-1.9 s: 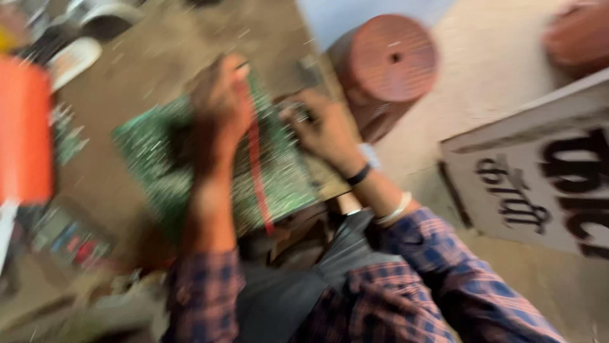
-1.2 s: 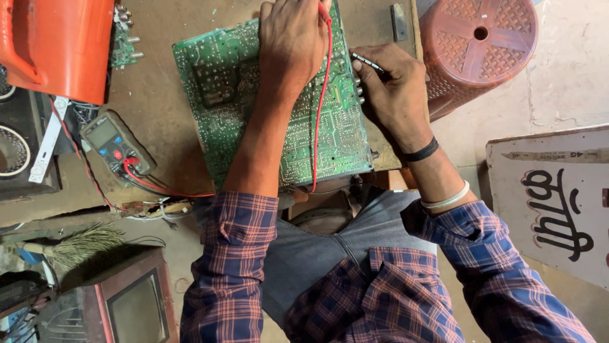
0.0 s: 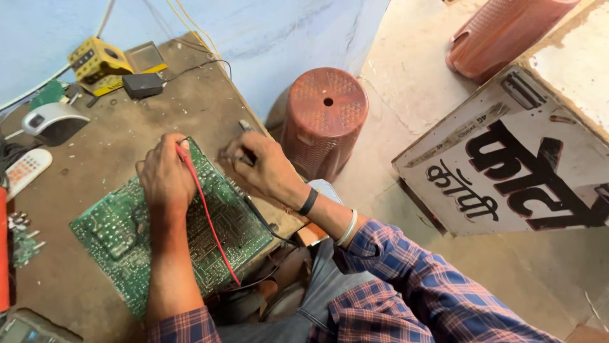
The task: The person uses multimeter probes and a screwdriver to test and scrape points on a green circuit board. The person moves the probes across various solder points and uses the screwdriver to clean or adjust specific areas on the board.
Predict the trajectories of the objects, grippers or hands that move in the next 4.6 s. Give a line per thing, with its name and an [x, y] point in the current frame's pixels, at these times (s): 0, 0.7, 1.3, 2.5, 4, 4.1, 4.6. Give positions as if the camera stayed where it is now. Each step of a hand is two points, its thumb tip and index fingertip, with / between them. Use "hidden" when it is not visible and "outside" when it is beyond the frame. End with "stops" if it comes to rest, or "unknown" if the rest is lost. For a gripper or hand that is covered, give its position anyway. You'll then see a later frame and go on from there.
green circuit board: [173, 229] [168, 228] [166, 228] [165, 227] [165, 226] [166, 226] [161, 219]
red multimeter probe: [183, 154] [175, 149] stops
black multimeter probe: [245, 155] [219, 156] [219, 161] [214, 151] [223, 163] [222, 164] [231, 170]
left hand: [186, 144]/[181, 138] [174, 145]/[169, 143] [172, 144]/[166, 144] [170, 142]/[165, 143] [170, 142]/[163, 143] [171, 141]/[165, 142] [178, 137]/[175, 132]
right hand: [233, 159]/[233, 151] [216, 158]/[214, 158] [215, 168]/[213, 161] [210, 157]/[209, 159] [218, 168]/[212, 166] [218, 169]/[212, 166] [220, 177]/[216, 161]

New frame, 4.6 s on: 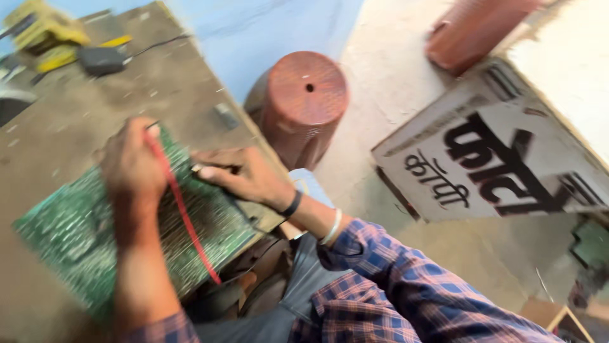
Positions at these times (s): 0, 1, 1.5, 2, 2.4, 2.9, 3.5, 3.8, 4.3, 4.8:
green circuit board: [135, 221] [129, 238] [135, 228] [133, 230] [132, 228] [130, 227] stops
red multimeter probe: [152, 143] [135, 149] [145, 145] [143, 146] [141, 143] [140, 142] stops
black multimeter probe: [214, 168] [201, 174] [195, 171] [191, 172] [192, 168] [188, 160] [177, 153] [177, 150] [178, 155] [173, 155]
left hand: [154, 131]/[150, 126] [133, 144]/[127, 141] [143, 139]/[136, 137] [141, 139]/[134, 137] [141, 140]/[133, 136] [138, 135]/[133, 137] [139, 142]/[131, 136] [139, 140]/[130, 135] [135, 135]/[127, 137] [136, 135]/[129, 137]
right hand: [203, 176]/[197, 158] [197, 183]/[179, 164] [194, 172]/[181, 162] [195, 172]/[180, 162] [188, 165]/[177, 158] [188, 154]/[180, 149] [181, 153]/[169, 140] [183, 157]/[171, 137] [177, 158]/[164, 141] [173, 155]/[164, 147]

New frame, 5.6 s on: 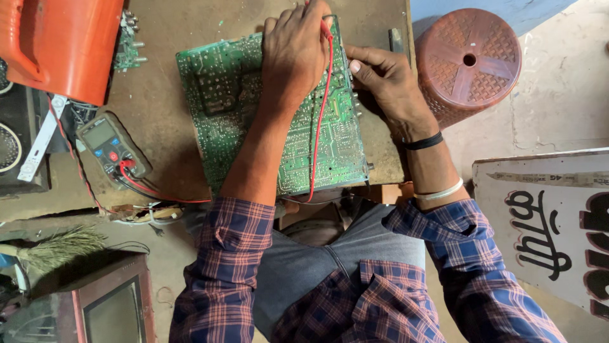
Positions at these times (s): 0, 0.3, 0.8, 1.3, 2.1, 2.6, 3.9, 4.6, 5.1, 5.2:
green circuit board: [272, 107] [271, 107] [270, 108] [269, 109] [271, 129] stops
red multimeter probe: [325, 29] [323, 29] [324, 29] [325, 29] [243, 64] [257, 103] [263, 109] [264, 116] [256, 116] [255, 115]
black multimeter probe: [351, 69] [349, 70] hidden hidden [367, 73] [366, 106] [379, 94] [339, 127] [357, 111] [355, 107]
right hand: [352, 65]/[342, 49] [349, 67]/[339, 48] [351, 67]/[340, 45] [349, 68]/[339, 48] [375, 56]/[356, 58] [360, 101]/[356, 102] [407, 99]/[393, 87] [323, 113]/[315, 104] [359, 99]/[339, 94] [358, 99]/[339, 81]

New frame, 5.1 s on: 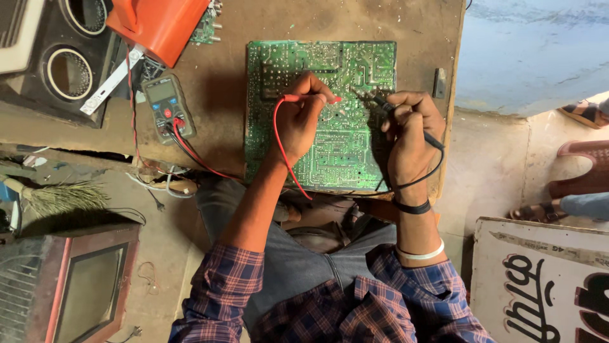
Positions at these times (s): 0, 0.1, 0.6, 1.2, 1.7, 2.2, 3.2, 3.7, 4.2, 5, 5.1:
red multimeter probe: [312, 99] [312, 98] [313, 101] [299, 102] [301, 108] [298, 110] [300, 106] [299, 108] [289, 106] [303, 98] [307, 97]
black multimeter probe: [404, 119] [405, 115] [377, 142] [378, 139] [379, 142] [379, 139] [378, 139] [379, 138] [386, 141] [342, 121] [346, 119]
left hand: [320, 98]/[326, 103] [319, 97]/[326, 102] [321, 102]/[327, 105] [307, 103]/[312, 94] [309, 107]/[316, 104] [308, 108]/[313, 105] [308, 105]/[314, 105] [309, 104]/[313, 104] [297, 100]/[305, 106] [306, 127]/[316, 83] [318, 126]/[320, 85]
right hand: [409, 108]/[392, 100] [410, 108]/[397, 87] [357, 127]/[355, 117] [360, 125]/[356, 113] [359, 124]/[356, 113] [358, 122]/[355, 109] [355, 122]/[355, 109] [356, 119]/[357, 108] [363, 124]/[360, 119] [340, 146]/[339, 111] [337, 138]/[335, 110]

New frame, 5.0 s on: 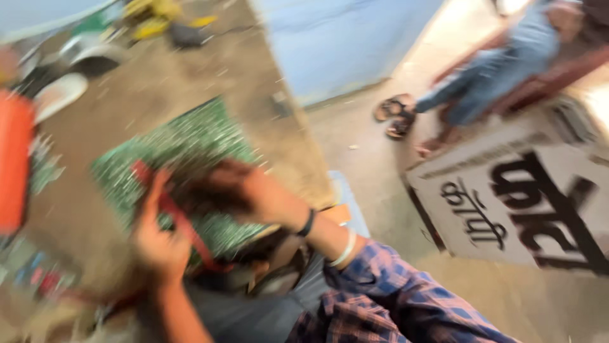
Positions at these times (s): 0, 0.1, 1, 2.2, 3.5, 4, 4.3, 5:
green circuit board: [186, 176] [186, 176] [186, 176] [186, 176] [186, 176] [186, 176] [172, 199] [183, 183]
red multimeter probe: [157, 191] [159, 188] [171, 198] [150, 175] [144, 210] [118, 207] [105, 214] [71, 207]
black multimeter probe: [205, 191] [207, 187] [219, 191] [213, 180] [193, 208] [126, 233] [119, 241] [68, 227]
green-handled screwdriver: hidden hidden hidden outside hidden hidden [133, 237] [190, 220]
left hand: [179, 212]/[159, 172] [191, 203]/[165, 172] [193, 202]/[184, 192] [169, 185]/[159, 176] [174, 221]/[160, 211] [138, 217]/[130, 205] [131, 219]/[121, 209] [93, 209]/[90, 203]
right hand: [219, 211]/[194, 186] [211, 207]/[188, 188] [207, 206]/[204, 188] [205, 200]/[200, 173] [489, 183]/[488, 172] [396, 179]/[397, 170] [209, 213]/[211, 201] [229, 217]/[232, 203]

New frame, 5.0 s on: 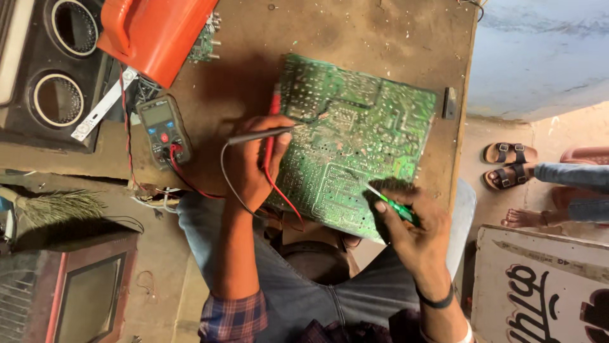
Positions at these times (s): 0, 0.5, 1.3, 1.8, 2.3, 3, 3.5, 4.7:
green circuit board: [350, 145] [367, 149] [369, 145] [369, 144] [369, 144] [366, 143] [366, 144] [352, 145]
red multimeter probe: [273, 119] [296, 118] [294, 115] [294, 116] [293, 119] [290, 121] [290, 124] [263, 129]
black multimeter probe: [262, 134] [292, 130] [294, 137] [294, 137] [294, 140] [292, 144] [292, 147] [263, 147]
green-handled screwdriver: [392, 204] [355, 174] [337, 162] [337, 166] [338, 171] [342, 168] [342, 168] [375, 168]
left hand: [288, 131]/[287, 124] [310, 128]/[309, 119] [305, 130]/[306, 121] [305, 133]/[307, 120] [306, 132]/[307, 123] [303, 135]/[305, 123] [303, 137]/[303, 123] [281, 137]/[279, 128]
right hand: [380, 204]/[388, 192] [356, 174]/[365, 173] [358, 178]/[351, 166] [359, 176]/[357, 170] [358, 175]/[353, 165] [358, 173]/[356, 165] [355, 178]/[351, 168] [376, 164]/[380, 143]

